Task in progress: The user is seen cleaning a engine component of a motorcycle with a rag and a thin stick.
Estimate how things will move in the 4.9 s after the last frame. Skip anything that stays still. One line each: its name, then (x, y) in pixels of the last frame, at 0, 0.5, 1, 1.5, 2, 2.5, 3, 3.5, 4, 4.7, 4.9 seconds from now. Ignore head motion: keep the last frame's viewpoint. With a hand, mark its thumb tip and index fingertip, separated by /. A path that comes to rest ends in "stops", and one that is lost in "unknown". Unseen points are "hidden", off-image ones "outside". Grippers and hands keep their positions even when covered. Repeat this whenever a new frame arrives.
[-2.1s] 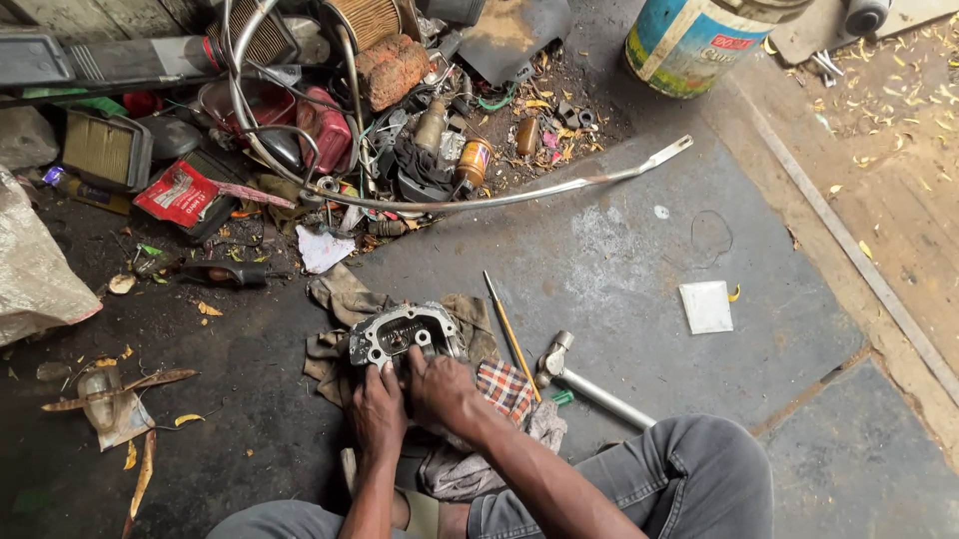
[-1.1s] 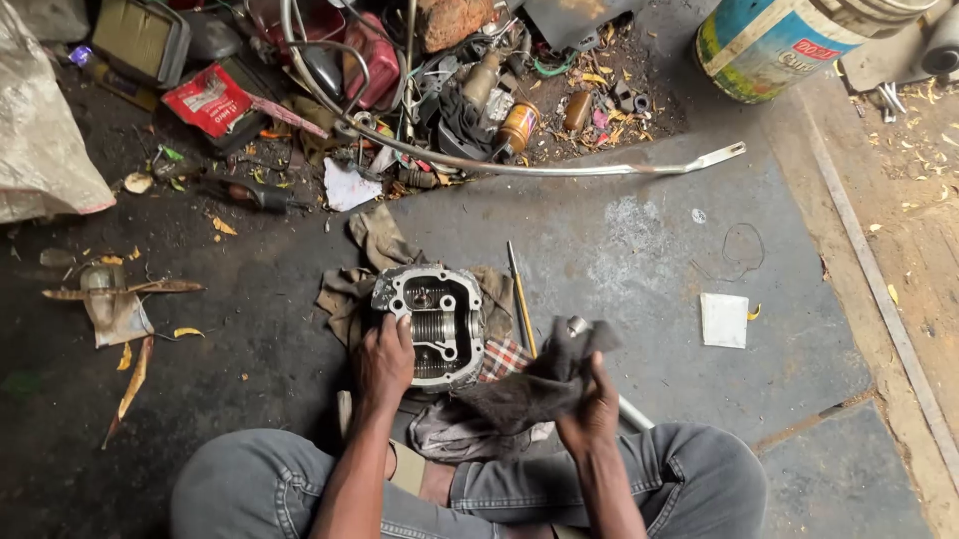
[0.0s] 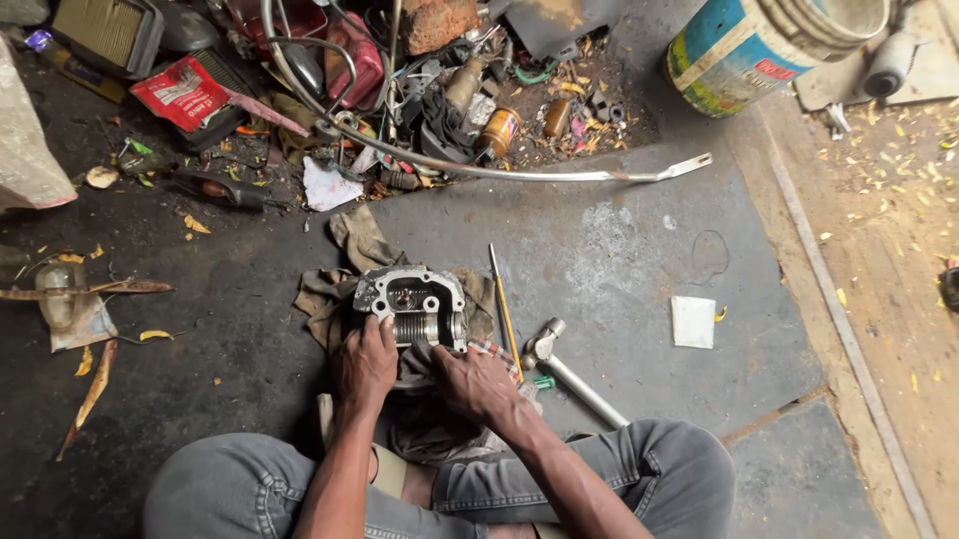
right hand: (447, 388)/(441, 344) (442, 384)/(438, 357) (442, 381)/(439, 357) (440, 377)/(434, 350) (440, 377)/(442, 353) (455, 376)/(448, 355) (451, 381)/(442, 344) (443, 377)/(447, 347) (434, 381)/(446, 349) (454, 381)/(438, 363) (450, 380)/(434, 368)

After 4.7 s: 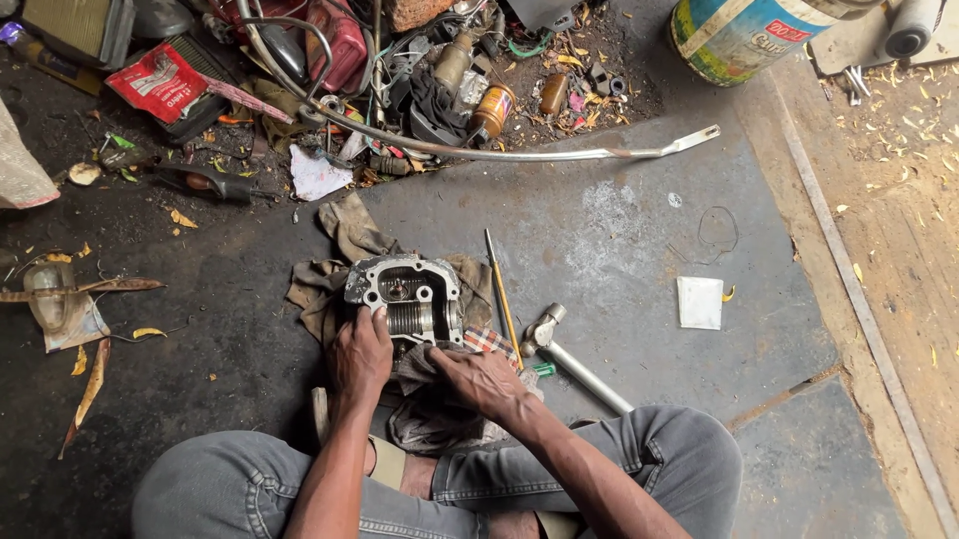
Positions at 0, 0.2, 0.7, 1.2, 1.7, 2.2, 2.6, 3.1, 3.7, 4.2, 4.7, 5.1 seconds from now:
dark grey rag: (430, 383) (429, 385) (425, 388) (425, 387) (428, 386) (437, 395) (436, 395) (420, 389) (424, 388) (465, 383) (484, 373) (511, 371)
right hand: (452, 372)/(436, 353) (448, 370)/(431, 359) (436, 372)/(423, 363) (443, 375)/(429, 359) (446, 366)/(430, 347) (452, 363)/(428, 344) (451, 364)/(428, 345) (434, 378)/(428, 357) (449, 373)/(434, 346) (483, 363)/(477, 341) (525, 343)/(501, 342) (553, 346)/(544, 353)

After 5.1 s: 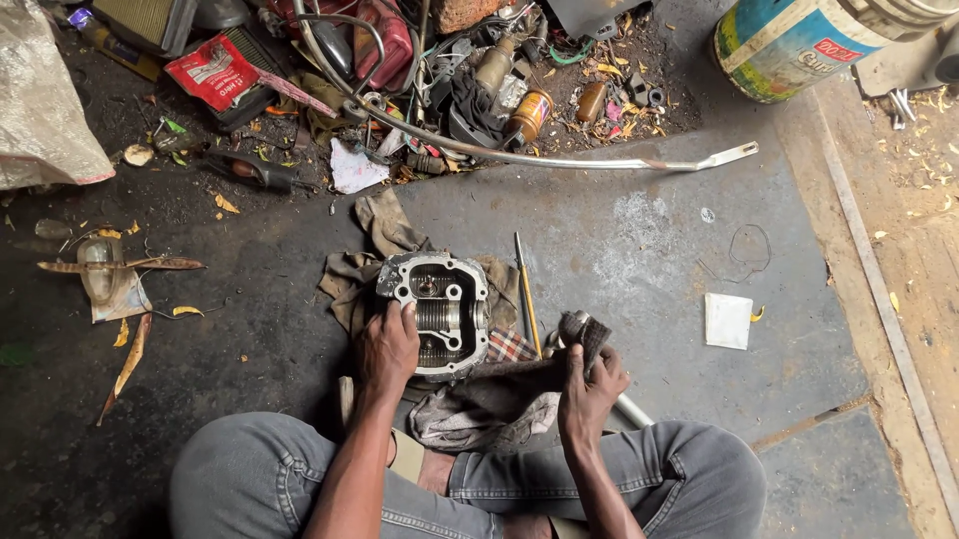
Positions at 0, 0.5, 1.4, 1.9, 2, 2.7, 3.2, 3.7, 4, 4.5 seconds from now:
dark grey rag: (532, 374) (482, 366) (458, 365) (453, 367) (452, 367) (478, 358) (477, 360) (455, 370) (479, 371) (533, 358)
right hand: (576, 351)/(565, 359) (497, 367)/(501, 350) (459, 370)/(454, 342) (465, 368)/(452, 343) (468, 369)/(452, 341) (450, 378)/(445, 354) (452, 377)/(448, 355) (458, 372)/(459, 342) (489, 355)/(487, 337) (600, 325)/(581, 330)

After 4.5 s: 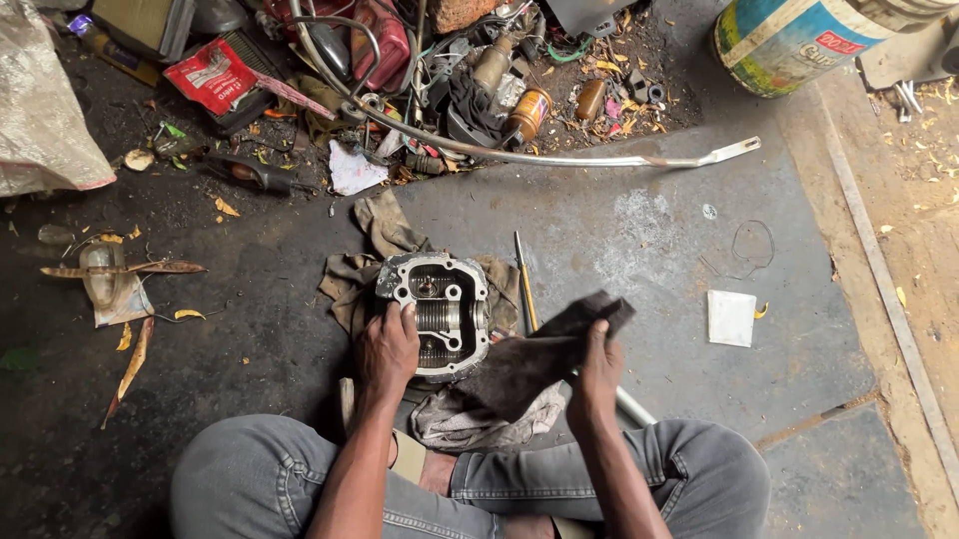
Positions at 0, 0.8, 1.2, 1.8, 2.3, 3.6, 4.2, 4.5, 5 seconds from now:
dark grey rag: (536, 359) (482, 305) (476, 294) (469, 286) (464, 285) (484, 314) (469, 282) (470, 282) (469, 320)
right hand: (603, 325)/(584, 330) (455, 282)/(452, 292) (450, 275)/(453, 299) (455, 261)/(447, 296) (447, 257)/(450, 289) (461, 282)/(461, 302) (452, 284)/(467, 268) (458, 294)/(461, 290) (440, 287)/(465, 301)

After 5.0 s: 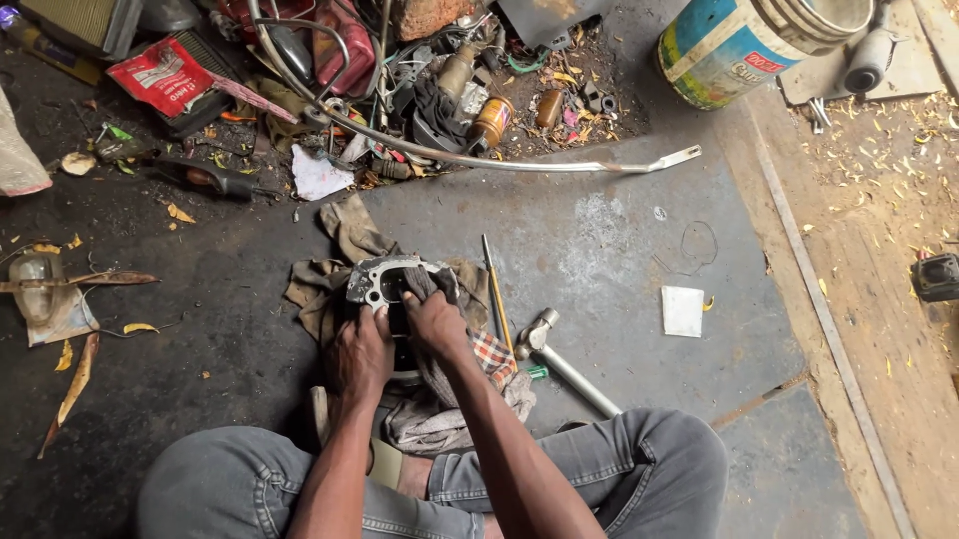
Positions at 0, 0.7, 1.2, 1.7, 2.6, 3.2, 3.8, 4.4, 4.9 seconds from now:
dark grey rag: (437, 326) (435, 339) (438, 340) (439, 348) (441, 346) (440, 344) (445, 338) (449, 335) (462, 337)
right hand: (406, 293)/(432, 307) (399, 299)/(425, 326) (404, 285)/(417, 324) (401, 297)/(427, 331) (395, 309)/(440, 311) (412, 278)/(418, 316) (399, 302)/(437, 310) (401, 288)/(444, 300) (399, 298)/(450, 301)

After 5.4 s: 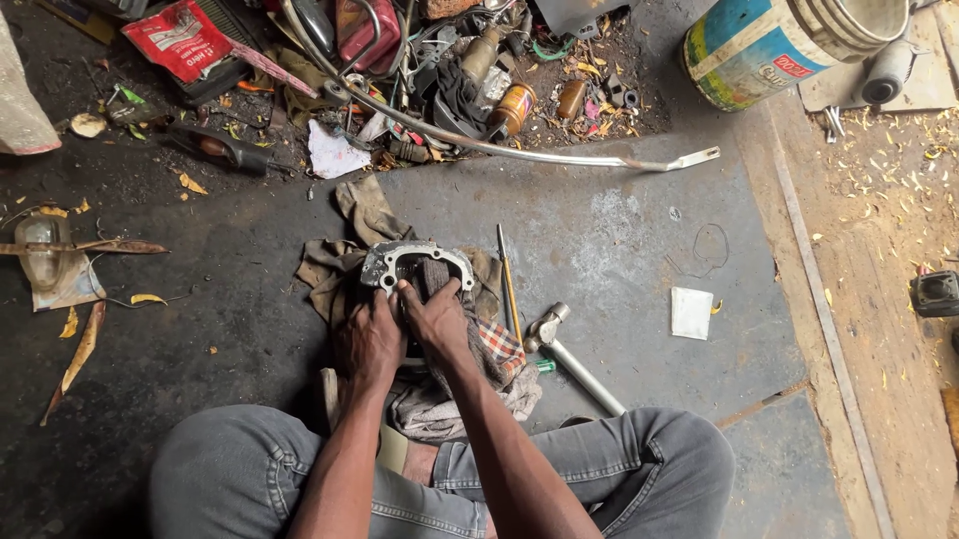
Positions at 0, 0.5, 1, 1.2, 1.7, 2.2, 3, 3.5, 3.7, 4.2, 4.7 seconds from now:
dark grey rag: (462, 326) (471, 329) (485, 317) (521, 333) (513, 336) (500, 342) (468, 326) stops
right hand: (402, 282)/(457, 283) (438, 294)/(456, 282) (509, 309)/(495, 301) (583, 312)/(554, 297) (573, 319)/(550, 303) (539, 315)/(512, 307) (420, 285)/(448, 273) (419, 286)/(449, 272) (422, 277)/(448, 258) (408, 299)/(453, 276) (404, 299)/(456, 278)

